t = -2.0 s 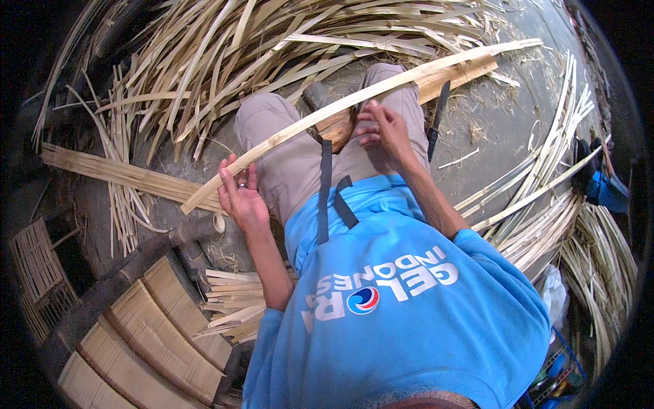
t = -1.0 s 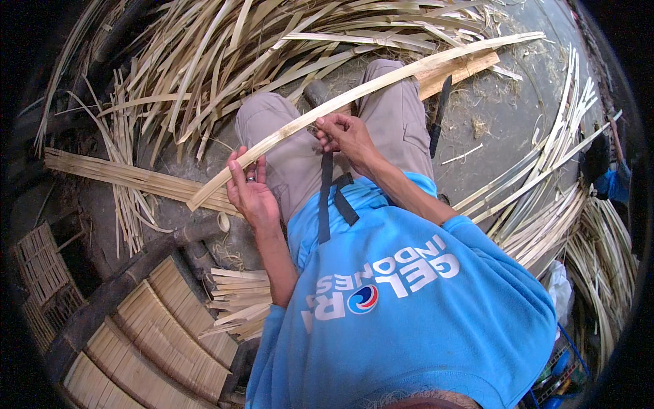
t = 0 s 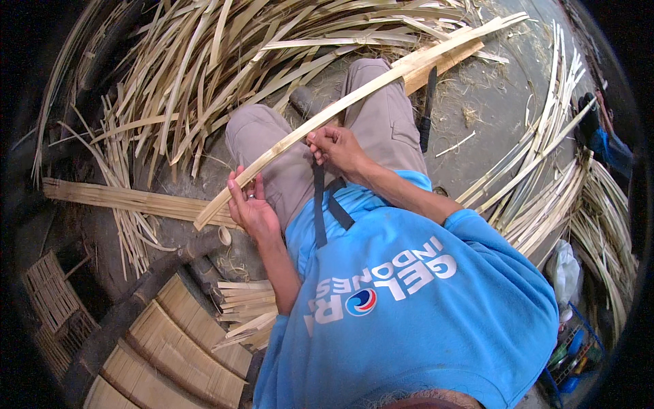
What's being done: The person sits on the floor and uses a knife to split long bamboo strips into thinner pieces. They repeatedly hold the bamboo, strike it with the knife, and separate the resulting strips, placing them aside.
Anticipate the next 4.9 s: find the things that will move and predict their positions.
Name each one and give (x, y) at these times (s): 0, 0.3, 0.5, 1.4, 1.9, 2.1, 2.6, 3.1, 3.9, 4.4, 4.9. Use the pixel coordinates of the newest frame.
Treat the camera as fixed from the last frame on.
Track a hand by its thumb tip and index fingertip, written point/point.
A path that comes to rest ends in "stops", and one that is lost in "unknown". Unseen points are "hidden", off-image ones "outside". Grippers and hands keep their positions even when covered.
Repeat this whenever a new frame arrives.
long split bamboo strip: (358, 95) (362, 92) (368, 88) (328, 109) (326, 119) (330, 118) (334, 118) (336, 112) (387, 73) (383, 81) (394, 76)
black-handled knife: (427, 108) (427, 108) (427, 108) (427, 108) (427, 108) (427, 108) (427, 108) (427, 108) (427, 108) (424, 105) (439, 124)
left hand: (228, 185)/(233, 172) (227, 187)/(233, 174) (224, 187)/(228, 174) (239, 185)/(234, 171) (260, 185)/(265, 180) (265, 184)/(276, 181) (248, 167)/(260, 168) (305, 175)/(304, 171) (276, 167)/(276, 181) (336, 148)/(338, 160) (356, 132)/(351, 132)
right hand: (311, 133)/(312, 141) (385, 95)/(377, 99) (370, 90)/(364, 100) (294, 150)/(280, 132) (284, 146)/(282, 139) (285, 147)/(285, 140) (285, 152)/(285, 143) (283, 150)/(282, 141) (343, 89)/(338, 84) (415, 126)/(430, 121) (432, 123)/(428, 134)

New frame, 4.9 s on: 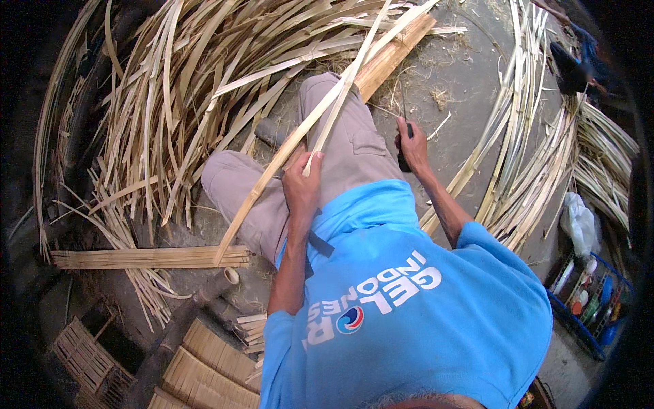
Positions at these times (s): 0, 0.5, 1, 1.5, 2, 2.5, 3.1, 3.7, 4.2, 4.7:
black-handled knife: (407, 119) (350, 137) (383, 87) (404, 98) (351, 149) (378, 103) (371, 105) (369, 96) (420, 88) (393, 105)
left hand: (319, 156)/(315, 156) (317, 156)/(316, 157) (305, 176)/(304, 176) (309, 181)/(306, 162) (316, 162)/(325, 159) (305, 168)/(320, 169) (303, 177)/(306, 179) (301, 176)/(303, 175) (284, 191)/(295, 194) (281, 184)/(292, 189)
right hand: (398, 120)/(399, 132) (366, 157)/(375, 153) (379, 105)/(390, 110) (406, 75)/(404, 95) (373, 166)/(383, 162) (379, 139)/(386, 139) (380, 120)/(390, 124) (367, 130)/(378, 133) (417, 88)/(416, 111) (366, 95)/(363, 105)

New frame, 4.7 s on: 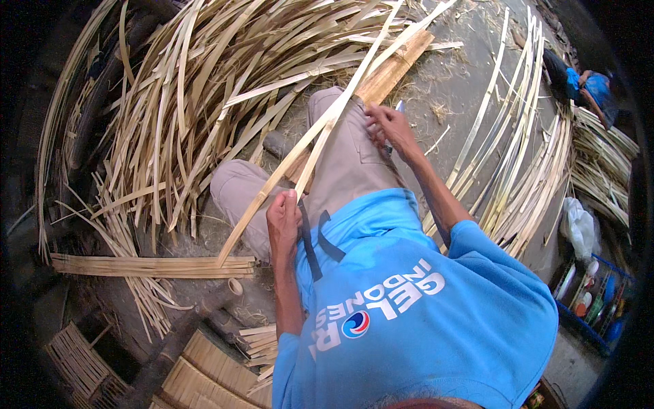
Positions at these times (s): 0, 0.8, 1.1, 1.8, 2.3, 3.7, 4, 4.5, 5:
long split bamboo strip: (342, 102) (339, 109) (328, 119) (313, 133) (320, 129) (352, 90) (349, 88) (354, 83) (352, 99)
left hand: (293, 191)/(302, 196) (299, 196)/(297, 189) (298, 201)/(295, 192) (262, 216)/(280, 206) (271, 214)/(281, 208) (256, 221)/(247, 212) (259, 208)/(250, 197) (260, 197)/(251, 182) (269, 204)/(261, 190)
right hand: (374, 108)/(370, 118) (362, 105)/(360, 112) (337, 104)/(331, 113) (333, 106)/(325, 110) (328, 111)/(320, 115) (351, 90)/(347, 94) (349, 86)/(348, 91) (352, 76)/(350, 85) (369, 83)/(365, 92)

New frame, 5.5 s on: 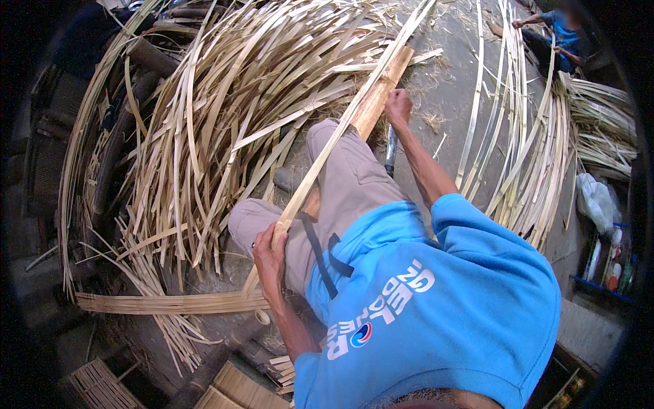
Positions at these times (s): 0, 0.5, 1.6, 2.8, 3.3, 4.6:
long split bamboo strip: (340, 127) (338, 129) (338, 132) (334, 149) (302, 141) (169, 321)
left hand: (284, 236)/(274, 223) (283, 237)/(274, 225) (285, 238)/(275, 227) (292, 239)/(282, 229) (304, 244)/(299, 244) (182, 312)/(195, 301)
right hand: (385, 91)/(388, 94) (357, 107)/(359, 108) (347, 97)/(349, 99) (365, 81)/(359, 90) outside (257, 213)/(259, 213)

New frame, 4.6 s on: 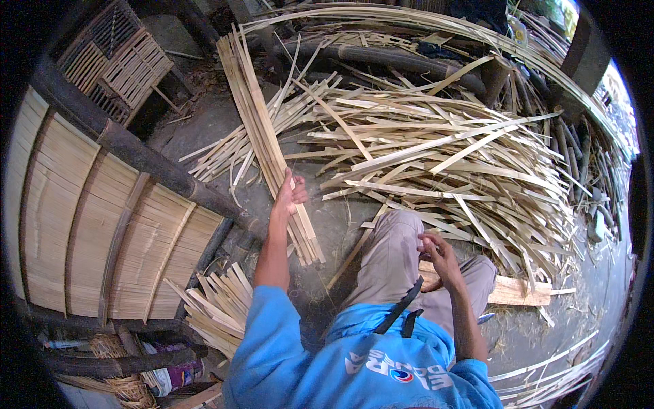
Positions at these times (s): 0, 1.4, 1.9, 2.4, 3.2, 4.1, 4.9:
long split bamboo strip: (271, 153) (277, 177) (266, 161) (234, 82) (219, 162) (229, 59) (483, 208)
left hand: (285, 167)/(301, 181) (295, 209)/(301, 210) (270, 201)/(277, 203) (274, 181)/(287, 190) (245, 206)/(259, 215) (257, 193)/(264, 195) (352, 234)/(353, 237)
right hand: (426, 240)/(420, 238) (422, 273)/(415, 275) (417, 276)/(410, 277) (420, 264)/(415, 268) (424, 252)/(417, 254) (435, 226)/(425, 228) (551, 185)/(536, 176)

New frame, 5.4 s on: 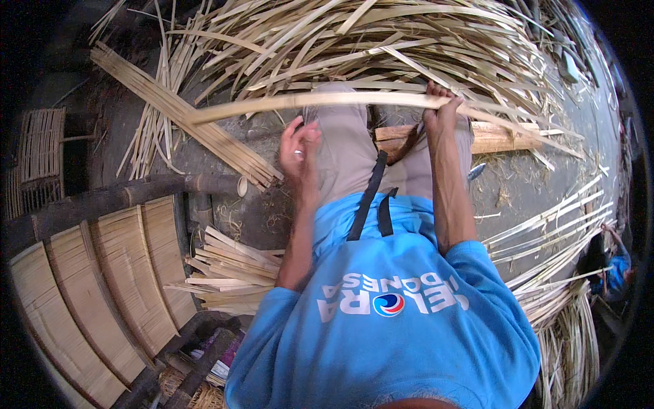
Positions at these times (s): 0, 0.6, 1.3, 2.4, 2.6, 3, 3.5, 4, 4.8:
long split bamboo strip: (388, 98) (371, 125) (359, 127) (368, 132) (367, 131) (371, 130) (380, 128) stops
left hand: (298, 128)/(299, 123) (298, 133)/(291, 135) (281, 143)/(286, 141) (261, 147)/(262, 149) (259, 148)/(260, 150) (265, 156)/(264, 158) (177, 196)/(182, 193) (213, 147)/(219, 152) (237, 155)/(234, 155)
right hand: (462, 101)/(445, 92) (425, 123)/(411, 123) (345, 130)/(358, 126) (349, 139)/(362, 131) (347, 138)/(361, 131) (352, 135)/(366, 128) (358, 132)/(370, 125) stops

